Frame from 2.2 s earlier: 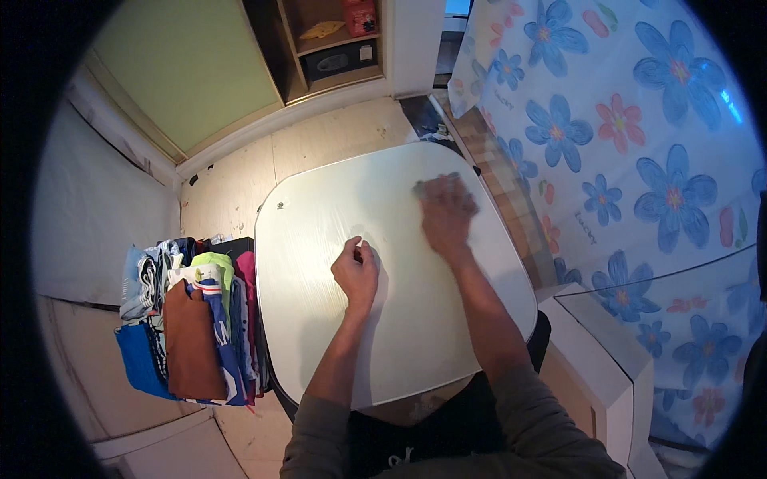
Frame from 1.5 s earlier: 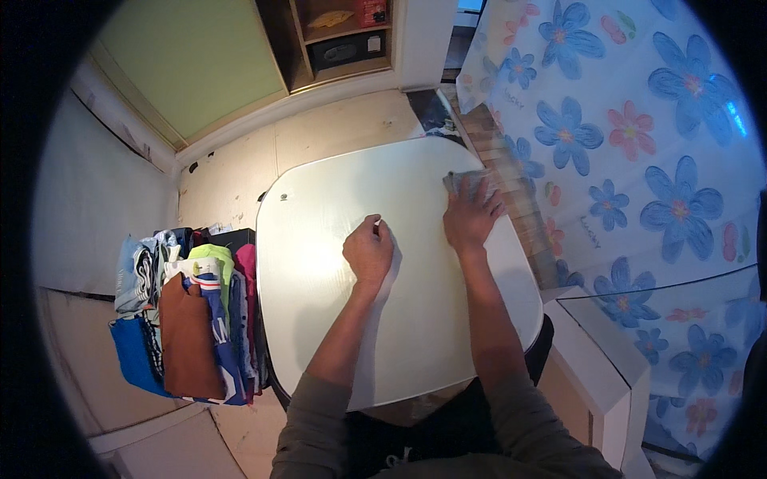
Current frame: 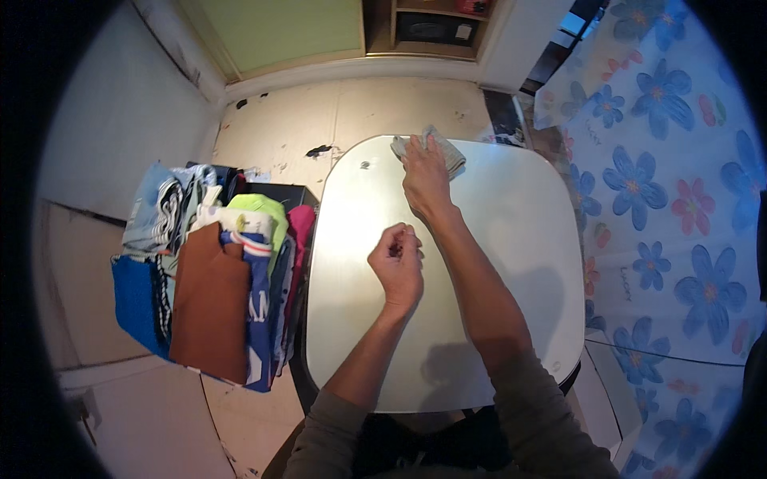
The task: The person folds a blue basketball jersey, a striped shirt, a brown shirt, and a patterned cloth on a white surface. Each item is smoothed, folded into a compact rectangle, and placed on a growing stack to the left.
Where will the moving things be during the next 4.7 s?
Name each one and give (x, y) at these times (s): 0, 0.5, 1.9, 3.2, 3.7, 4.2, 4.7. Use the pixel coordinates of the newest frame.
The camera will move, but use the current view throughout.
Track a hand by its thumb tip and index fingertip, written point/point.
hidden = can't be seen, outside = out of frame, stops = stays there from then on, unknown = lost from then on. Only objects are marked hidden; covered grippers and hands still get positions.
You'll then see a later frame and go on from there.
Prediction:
gray folded wiping cloth: (431, 154) (342, 178) (404, 325) (482, 378) (523, 374) (484, 400) (477, 422)
left hand: (408, 227)/(411, 227) (340, 260)/(338, 257) (353, 295)/(347, 284) (362, 329)/(360, 312) (388, 345)/(383, 326) (388, 346)/(386, 330) (406, 360)/(402, 344)
right hand: (405, 159)/(408, 143) (327, 197)/(322, 177) (376, 314)/(367, 288) (451, 347)/(467, 323) (495, 344)/(511, 322) (454, 365)/(472, 347) (438, 381)/(448, 362)

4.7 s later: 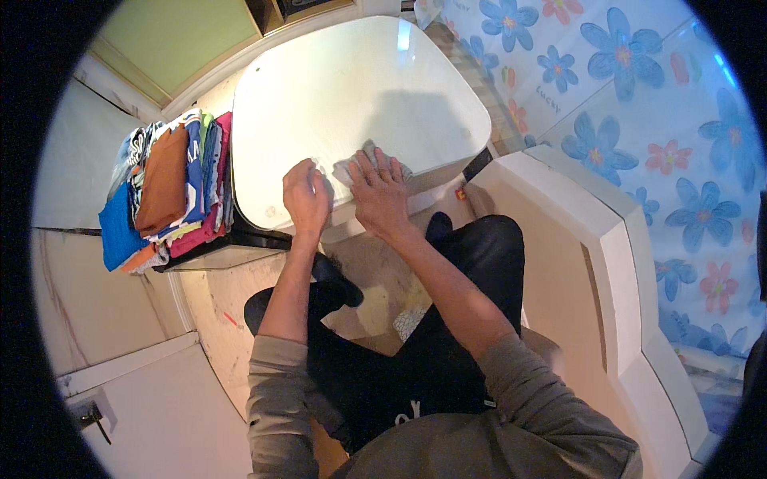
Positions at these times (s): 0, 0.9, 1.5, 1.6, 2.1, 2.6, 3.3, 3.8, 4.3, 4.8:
gray folded wiping cloth: (373, 170) (369, 138) (368, 118) (366, 119) (373, 118) (436, 99) stops
white crackle-patterned shirt: (410, 323) (410, 323) (407, 336) (379, 307) (264, 150) (311, 136) (313, 148) (311, 239) (294, 227) (320, 202)
left hand: (315, 175)/(309, 164) (347, 211)/(342, 200) (400, 335)/(389, 324) (371, 312)/(360, 304) (227, 183)/(212, 159) (293, 178)/(291, 177) (313, 142)/(295, 123) (212, 185)/(235, 146) (258, 219)/(246, 178) (229, 206)/(214, 193)
right hand: (356, 190)/(353, 164) (357, 130)/(358, 107) (353, 138)/(352, 112) (353, 139)/(351, 112) (361, 141)/(361, 118) (407, 122)/(423, 96) (317, 102)/(313, 93) (322, 146)/(303, 173) (343, 165)/(330, 141) (387, 114)/(385, 97)

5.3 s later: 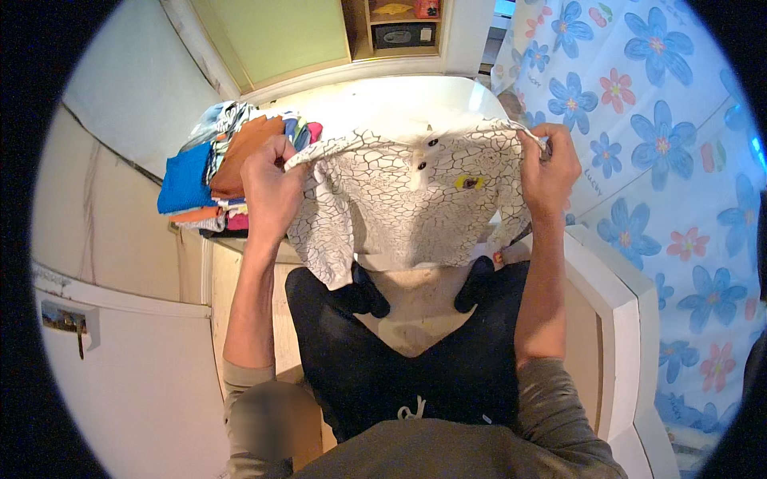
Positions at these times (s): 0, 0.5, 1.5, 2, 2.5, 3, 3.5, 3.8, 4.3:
white crackle-patterned shirt: (407, 198) (419, 179) (416, 175) (409, 170) (413, 174) (408, 179) (409, 182) (412, 181) (403, 179)
left hand: (305, 158)/(291, 168) (365, 144)/(365, 130) (428, 194)/(425, 178) (447, 162)/(448, 146) (392, 110)/(403, 127) (396, 146)/(390, 140) (387, 156)/(374, 150) (382, 159)/(369, 153) (410, 183)/(402, 165)
right hand: (522, 134)/(532, 132) (463, 129)/(472, 112) (529, 192)/(542, 191) (543, 101)/(553, 102) (410, 121)/(413, 114) (443, 168)/(447, 154) (459, 158)/(467, 147) (463, 160)/(465, 150) (413, 152)/(427, 135)

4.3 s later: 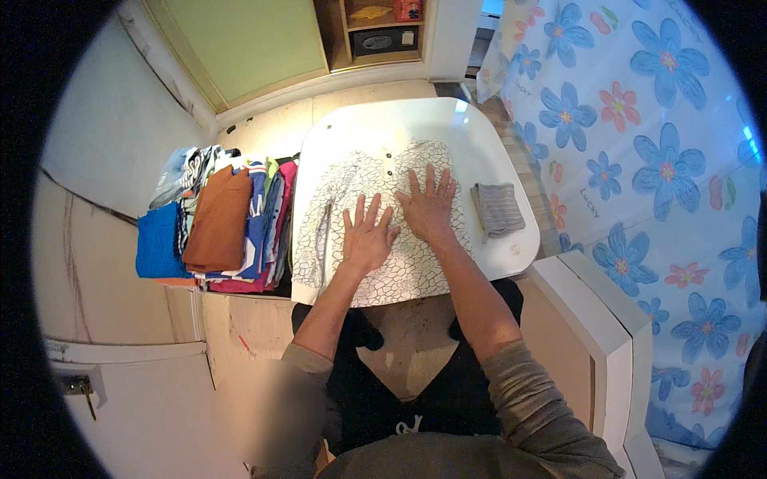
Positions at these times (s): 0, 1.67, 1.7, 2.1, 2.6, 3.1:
left hand: (397, 230)/(388, 208) (284, 199)/(294, 199) (290, 192)/(303, 195) (319, 169)/(315, 173) (345, 149)/(338, 144) (349, 201)/(341, 185)
right hand: (400, 193)/(415, 171) (289, 174)/(298, 175) (295, 175)/(302, 177) (316, 232)/(318, 218) (392, 232)/(399, 225) (425, 206)/(416, 209)

